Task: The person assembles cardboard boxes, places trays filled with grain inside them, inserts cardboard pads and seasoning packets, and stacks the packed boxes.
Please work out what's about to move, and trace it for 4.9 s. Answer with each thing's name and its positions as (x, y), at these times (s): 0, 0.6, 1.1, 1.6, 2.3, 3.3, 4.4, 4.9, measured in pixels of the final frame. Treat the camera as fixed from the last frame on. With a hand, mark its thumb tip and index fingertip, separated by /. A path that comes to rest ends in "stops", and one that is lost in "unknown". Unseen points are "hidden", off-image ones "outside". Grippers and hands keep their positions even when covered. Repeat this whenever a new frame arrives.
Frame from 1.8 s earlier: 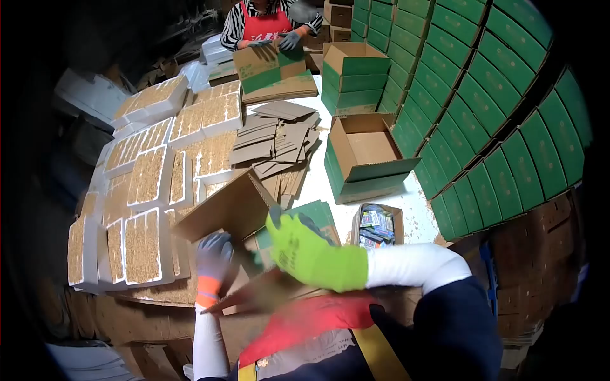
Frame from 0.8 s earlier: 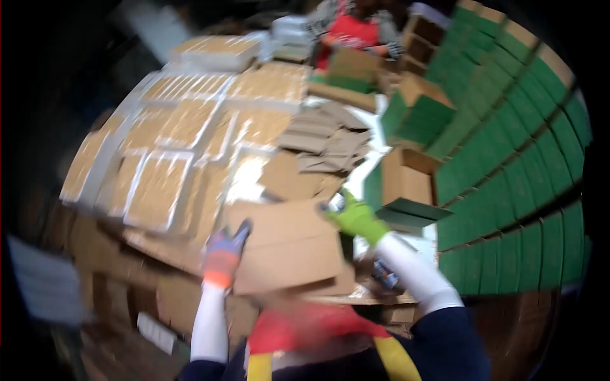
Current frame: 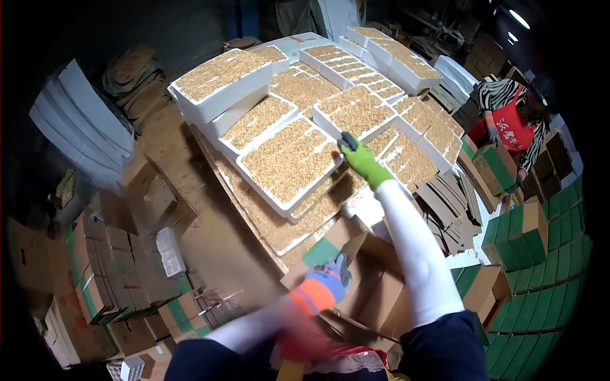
green and brown cardboard box: (367, 283) (377, 295) (383, 299) (372, 289) (372, 289) (372, 289) (389, 286) (490, 298)
white foam tray of grain: (291, 162) (339, 184) (400, 297) (369, 285) (360, 282) hidden hidden hidden
flat cardboard pad: hidden hidden (422, 235) (422, 235) (409, 212) (400, 293) (508, 312) (508, 312)
left hand: (348, 277)/(339, 259) (346, 279)/(341, 259) (339, 271)/(342, 255) (380, 205)/(378, 195) (376, 170)/(373, 172) (373, 303)/(382, 300) (350, 247)/(350, 246) (484, 282)/(481, 271)
right hand: (339, 146)/(346, 136) (383, 183)/(383, 172) (440, 312)/(439, 304) (400, 301)/(411, 303) (435, 357)/(442, 362) (431, 325)/(448, 316) (418, 297)/(426, 287) (487, 340)/(488, 334)

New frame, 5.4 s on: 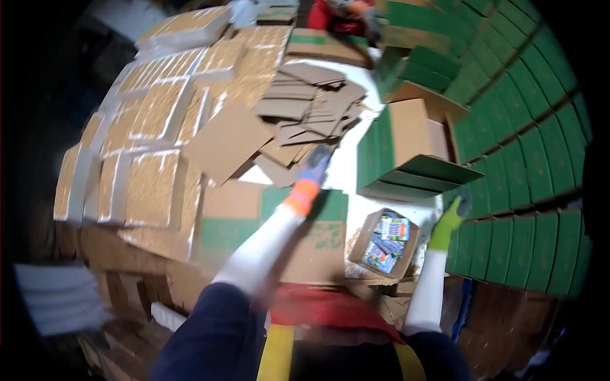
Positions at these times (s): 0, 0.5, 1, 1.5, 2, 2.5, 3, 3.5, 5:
green and brown cardboard box: (272, 233) (257, 241) (239, 192) (250, 212) (248, 214) (273, 226) (279, 235) (265, 239) (291, 245)
white foam tray of grain: (152, 189) (152, 189) (152, 189) (152, 189) (152, 189) (152, 189) (152, 189) (165, 193) (272, 244)
left hand: (322, 159)/(316, 153) (218, 291)/(199, 252) (241, 222)/(233, 192) (253, 252)/(257, 231) (235, 225)/(233, 204) (231, 230)/(205, 213) (234, 248)/(222, 233) (225, 246)/(212, 230) (219, 232)/(218, 218)
right hand: (455, 196)/(456, 190) (332, 262)/(352, 244) (278, 156)/(291, 146) (221, 181)/(214, 161) (263, 242)/(258, 213) (309, 185)/(315, 185) (342, 168)/(343, 157) (182, 166)/(191, 161) (307, 243)/(323, 229)

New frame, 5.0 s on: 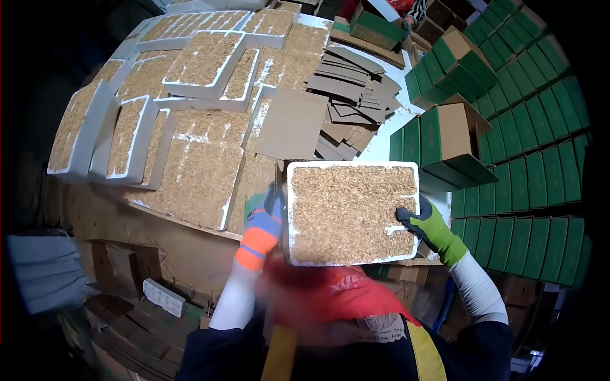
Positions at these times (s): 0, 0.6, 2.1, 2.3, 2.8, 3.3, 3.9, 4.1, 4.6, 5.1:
green and brown cardboard box: (343, 219) (328, 208) (328, 208) (328, 209) (364, 162) (472, 131) stops
green and brown cardboard box: (258, 204) (258, 204) (258, 204) (258, 204) (258, 204) (258, 204) (318, 208) (315, 209) (324, 166) (363, 183)
white foam tray of grain: (353, 213) (337, 209) hidden hidden hidden hidden hidden hidden hidden hidden
flat cardboard pad: (291, 125) (297, 120) (489, 137) stops
left hand: (280, 199)/(275, 184) (277, 126)/(260, 114) (289, 219)/(296, 204) (304, 221)/(299, 199) (318, 159)/(315, 158) (451, 111)/(444, 124) (264, 227)/(239, 215) (272, 236)/(249, 219) (331, 184)/(344, 135) (390, 256)/(405, 222)
right hand: (396, 212)/(398, 202) (371, 216)/(375, 205) (427, 211)/(430, 197) (360, 225)/(363, 209) (415, 173)/(417, 153) (475, 181)/(479, 183) (377, 231)/(393, 213) (368, 230)/(386, 216) (387, 164)/(386, 148) (349, 132)/(353, 127)

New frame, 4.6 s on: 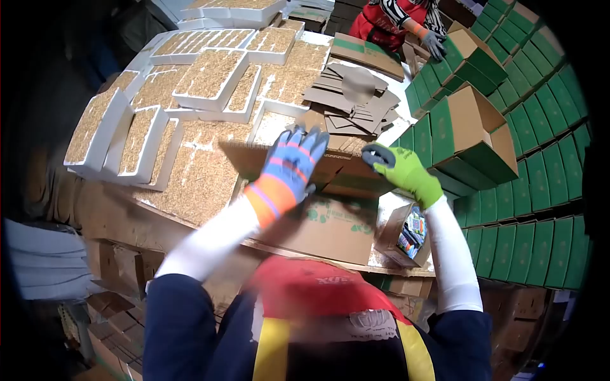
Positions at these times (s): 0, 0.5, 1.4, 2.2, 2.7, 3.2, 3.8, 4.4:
green and brown cardboard box: (310, 170) (340, 181) (340, 180) (367, 163) (353, 194) (351, 199) (344, 196) (347, 192)
white foam tray of grain: (200, 189) (200, 189) (200, 189) (200, 189) (200, 189) (200, 189) (206, 186) (365, 179)
left hand: (314, 185)/(324, 138) (353, 243)/(366, 209) (319, 169)/(317, 155) (334, 208)/(309, 156) (308, 202)/(296, 198) (194, 218)/(187, 244) (184, 207)/(188, 205) (324, 163)/(321, 156)
right hand: (370, 166)/(371, 152) (332, 137)/(337, 133) (367, 183)/(360, 152) (420, 204)/(395, 200) (411, 197)/(417, 167) (385, 177)/(401, 161) (386, 168)/(404, 154) (425, 184)/(419, 166)

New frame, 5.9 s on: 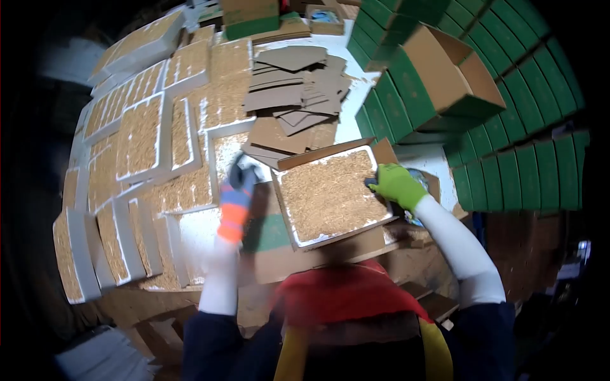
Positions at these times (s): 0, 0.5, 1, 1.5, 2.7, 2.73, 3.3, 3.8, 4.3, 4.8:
green and brown cardboard box: (334, 195) (334, 195) (334, 195) (334, 195) (334, 195) (334, 195) (329, 193) (383, 66) (466, 63) (462, 65)
flat cardboard pad: (278, 138) (272, 140) (271, 140) (215, 143) (332, 202) (335, 202) (328, 189) (328, 189) (328, 189) hidden
left hand: (254, 170)/(243, 154) (250, 143)/(245, 145) (244, 143)/(242, 146) (173, 154)/(173, 153) (320, 245)/(328, 240) (322, 244)/(331, 237) (305, 204)/(274, 195) (309, 83)/(328, 80) (404, 14)/(410, 28) (277, 150)/(270, 140)
right hand: (367, 184)/(379, 176) (410, 196)/(416, 178) (404, 180)/(415, 177) (425, 193)/(429, 186) (364, 202)/(363, 179) (364, 202)/(363, 180) (356, 185)/(356, 173) (525, 129)/(534, 101) (476, 114)/(483, 109) (474, 158)/(474, 147)

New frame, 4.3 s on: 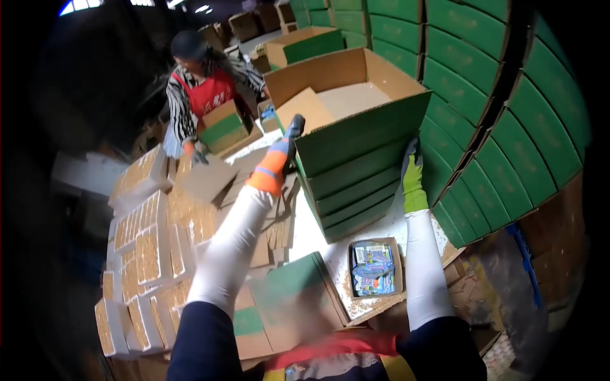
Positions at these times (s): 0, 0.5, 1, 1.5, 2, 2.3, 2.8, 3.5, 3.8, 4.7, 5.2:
green and brown cardboard box: (286, 310) (286, 310) (267, 314) (219, 302) (223, 313) (238, 303) (236, 297) (238, 302) (252, 298) (241, 314) (223, 317)
left hand: (268, 108)/(292, 109) (218, 262)/(217, 255) (237, 361)/(222, 346) (212, 309)/(191, 283) (203, 347)/(196, 332) (239, 323)/(236, 311) (230, 317)/(224, 303) (234, 309)/(215, 293) (227, 304)/(210, 302) (215, 326)/(208, 319) (206, 325)/(197, 315)
right hand: (405, 148)/(415, 135) (380, 218)/(385, 202) (324, 309)/(341, 290) (245, 284)/(255, 273) (221, 279)/(219, 265) (218, 277)/(203, 261) (271, 336)/(265, 309) (213, 245)/(215, 223) (266, 274)/(281, 257) (210, 258)/(202, 247) (164, 237)/(172, 236)

